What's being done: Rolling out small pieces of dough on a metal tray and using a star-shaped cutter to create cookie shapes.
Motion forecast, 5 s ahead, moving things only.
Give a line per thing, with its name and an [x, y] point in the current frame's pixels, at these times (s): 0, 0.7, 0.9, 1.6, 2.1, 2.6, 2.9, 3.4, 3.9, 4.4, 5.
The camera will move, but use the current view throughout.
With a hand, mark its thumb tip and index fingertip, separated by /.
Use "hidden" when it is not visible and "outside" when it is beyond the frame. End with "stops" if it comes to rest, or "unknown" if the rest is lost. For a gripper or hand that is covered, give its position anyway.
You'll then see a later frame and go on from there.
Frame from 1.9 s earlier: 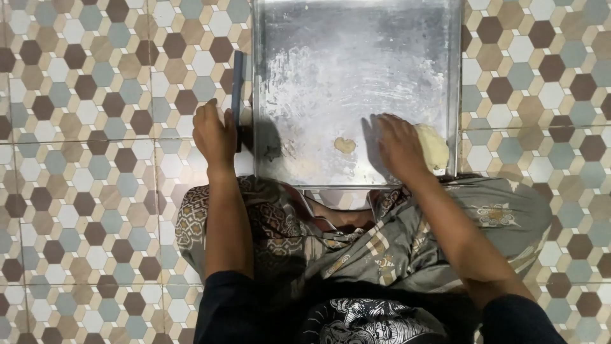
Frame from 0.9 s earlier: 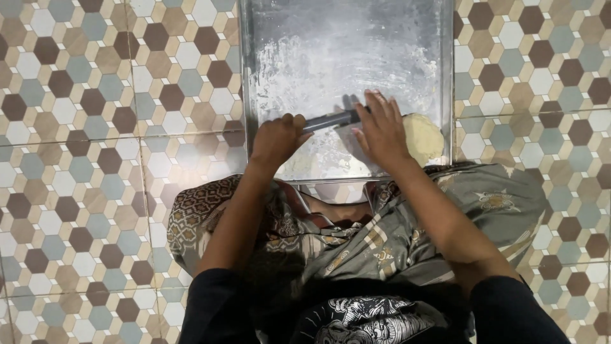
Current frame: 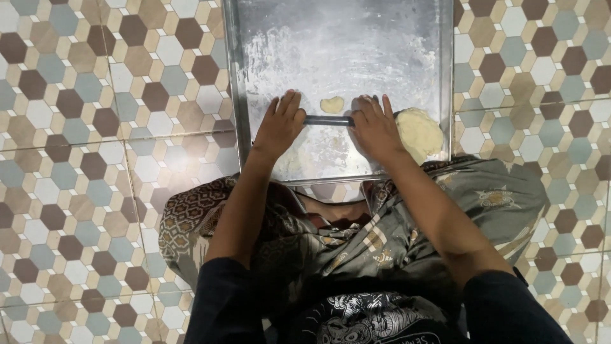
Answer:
grey rolling pin: [326, 120] [330, 111] [329, 109] [329, 106] [329, 108] [314, 99] [259, 70] [250, 59] [272, 86] [271, 114] [271, 119]
star-shaped metal cookie cutter: [259, 147] [259, 147] [259, 147] [259, 147] [259, 147] [259, 147] [259, 147] [277, 137] [416, 127] [425, 121] [425, 121]
left hand: [302, 125]/[297, 111] [316, 120]/[309, 91] [319, 109]/[309, 82] [311, 92]/[302, 68] [314, 105]/[300, 83] [294, 114]/[284, 107] [259, 103]/[249, 109] [250, 99]/[243, 104] [270, 112]/[254, 116] [262, 137]/[252, 133] [268, 136]/[258, 136]
right hand: [350, 129]/[354, 114] [345, 116]/[354, 83] [343, 103]/[353, 76] [342, 85]/[353, 57] [345, 98]/[361, 74] [339, 134]/[339, 114] [278, 150]/[284, 152] [283, 147]/[286, 143] [421, 132]/[423, 134] [307, 154]/[295, 147] [285, 138]/[281, 136]

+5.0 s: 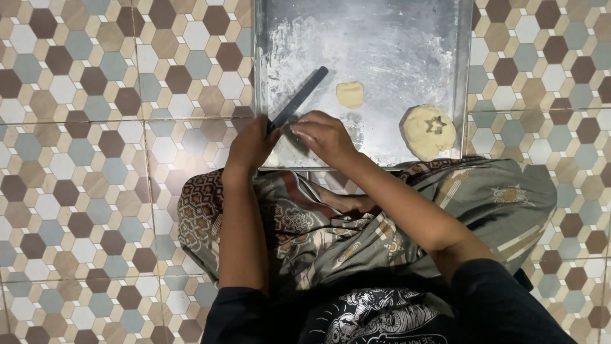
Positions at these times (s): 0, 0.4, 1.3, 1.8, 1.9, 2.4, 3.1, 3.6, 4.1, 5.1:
grey rolling pin: [284, 114] [299, 132] [268, 122] [270, 114] [271, 112] [289, 119] [313, 106] [325, 104] [341, 104] [268, 91]
left hand: [281, 130]/[269, 130] [286, 150]/[277, 144] [260, 143]/[253, 143] [266, 137]/[262, 146] [273, 136]/[267, 143] [272, 130]/[266, 136] [270, 121]/[265, 124] [292, 129]/[287, 129] [323, 152]/[315, 125] [271, 79]/[276, 97]
right hand: [299, 133]/[294, 131] [302, 131]/[294, 122] [286, 158]/[279, 139] [279, 152]/[292, 155] [290, 136]/[287, 134] [298, 140]/[300, 123] [313, 125]/[323, 123] [339, 125]/[350, 117] [351, 130]/[363, 126] [307, 143]/[313, 105]

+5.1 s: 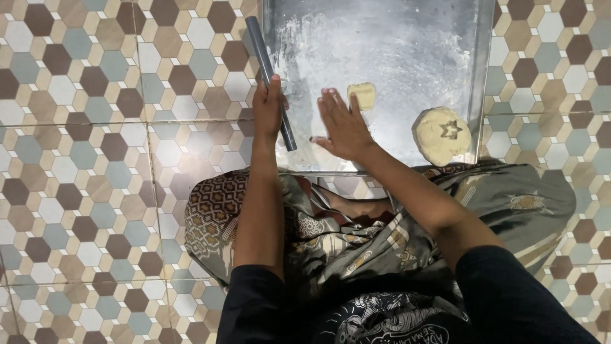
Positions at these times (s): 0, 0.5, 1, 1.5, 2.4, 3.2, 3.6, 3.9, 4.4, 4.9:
grey rolling pin: [272, 86] [269, 86] [266, 89] [264, 85] [260, 85] [319, 96] [336, 105] [358, 98] [356, 98] [354, 94]
left hand: [275, 74]/[280, 93] [270, 75]/[276, 93] [266, 75]/[273, 92] [264, 74]/[270, 89] [258, 74]/[266, 93] [328, 98]/[316, 99] [337, 110]/[333, 103] [343, 99]/[339, 97] [346, 98]/[334, 72] [343, 79]/[331, 58]
right hand: [313, 140]/[319, 99] [299, 160]/[296, 129] [298, 134]/[295, 97] [294, 145]/[285, 114] [305, 152]/[289, 126] [385, 103]/[385, 88] [381, 92]/[385, 65] [379, 101]/[375, 90] [364, 101]/[377, 73] [368, 87]/[378, 61]

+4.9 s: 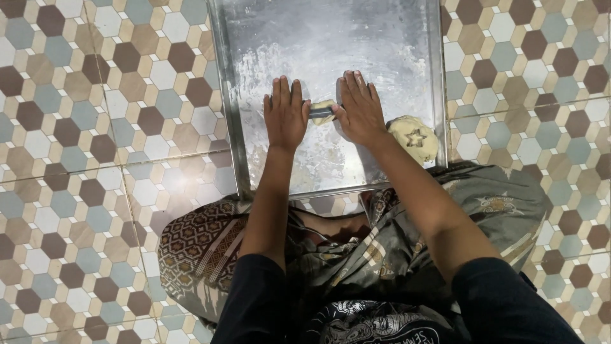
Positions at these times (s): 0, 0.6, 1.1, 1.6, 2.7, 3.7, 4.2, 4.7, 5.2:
grey rolling pin: [323, 113] [326, 116] [326, 124] [322, 133] [323, 107] [323, 98] stops
left hand: [309, 100]/[295, 81] [310, 112]/[295, 94] [309, 132]/[296, 110] [313, 157]/[295, 129] [314, 111]/[299, 87] [308, 79]/[294, 58] [303, 81]/[291, 56] [306, 93]/[287, 75] [302, 80]/[288, 60]
right hand: [333, 105]/[341, 78] [342, 101]/[353, 77] [342, 119]/[355, 95] [355, 130]/[351, 111] [338, 102]/[348, 74] [338, 68]/[346, 43] [335, 66]/[343, 38] [334, 78]/[347, 51] [337, 71]/[348, 44]

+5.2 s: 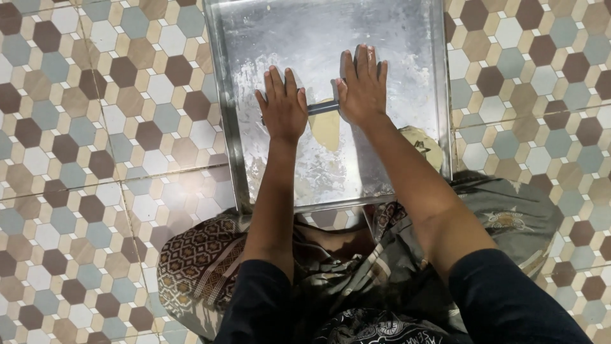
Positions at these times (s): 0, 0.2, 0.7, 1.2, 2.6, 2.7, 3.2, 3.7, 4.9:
grey rolling pin: [324, 107] [323, 106] [324, 112] [324, 124] [325, 121] [326, 126] [323, 139] [325, 142] [320, 116]
left hand: [302, 89]/[287, 70] [301, 82]/[285, 60] [304, 100]/[286, 77] [308, 128]/[289, 109] [313, 133]/[295, 109] [313, 143]/[297, 117] [310, 173]/[300, 144] [304, 164]/[295, 148] [292, 128]/[289, 121]
right hand: [339, 80]/[349, 52] [338, 74]/[349, 45] [338, 88]/[350, 62] [339, 114]/[353, 89] [336, 118]/[351, 85] [335, 128]/[351, 94] [341, 152]/[353, 117] [349, 159]/[352, 130] [346, 115]/[339, 102]

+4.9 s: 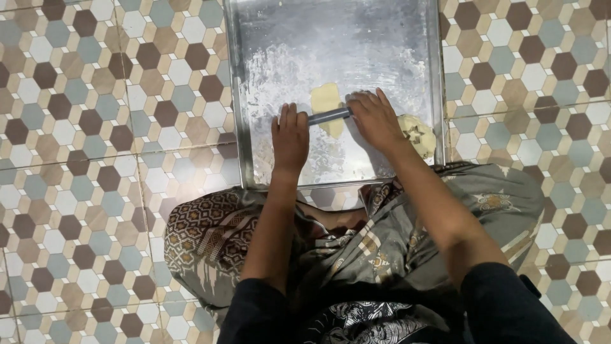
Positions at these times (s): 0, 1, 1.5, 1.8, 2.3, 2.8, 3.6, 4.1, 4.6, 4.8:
grey rolling pin: [330, 116] [326, 94] [326, 92] [327, 97] [327, 103] [328, 98] [328, 94] [328, 105] [333, 110] [331, 111]
left hand: [305, 124]/[303, 118] [307, 79]/[295, 59] [305, 71]/[290, 52] [309, 85]/[294, 65] [314, 113]/[299, 93] [311, 89]/[296, 72] [307, 78]/[292, 57] [317, 112]/[302, 94] [318, 139]/[302, 113] [320, 144]/[301, 120]
right hand: [354, 116]/[348, 104] [340, 70]/[349, 44] [337, 59]/[350, 36] [340, 73]/[352, 49] [343, 91]/[355, 70] [343, 79]/[354, 57] [342, 64]/[354, 38] [346, 94]/[359, 68] [343, 116]/[356, 88] [339, 122]/[354, 95]

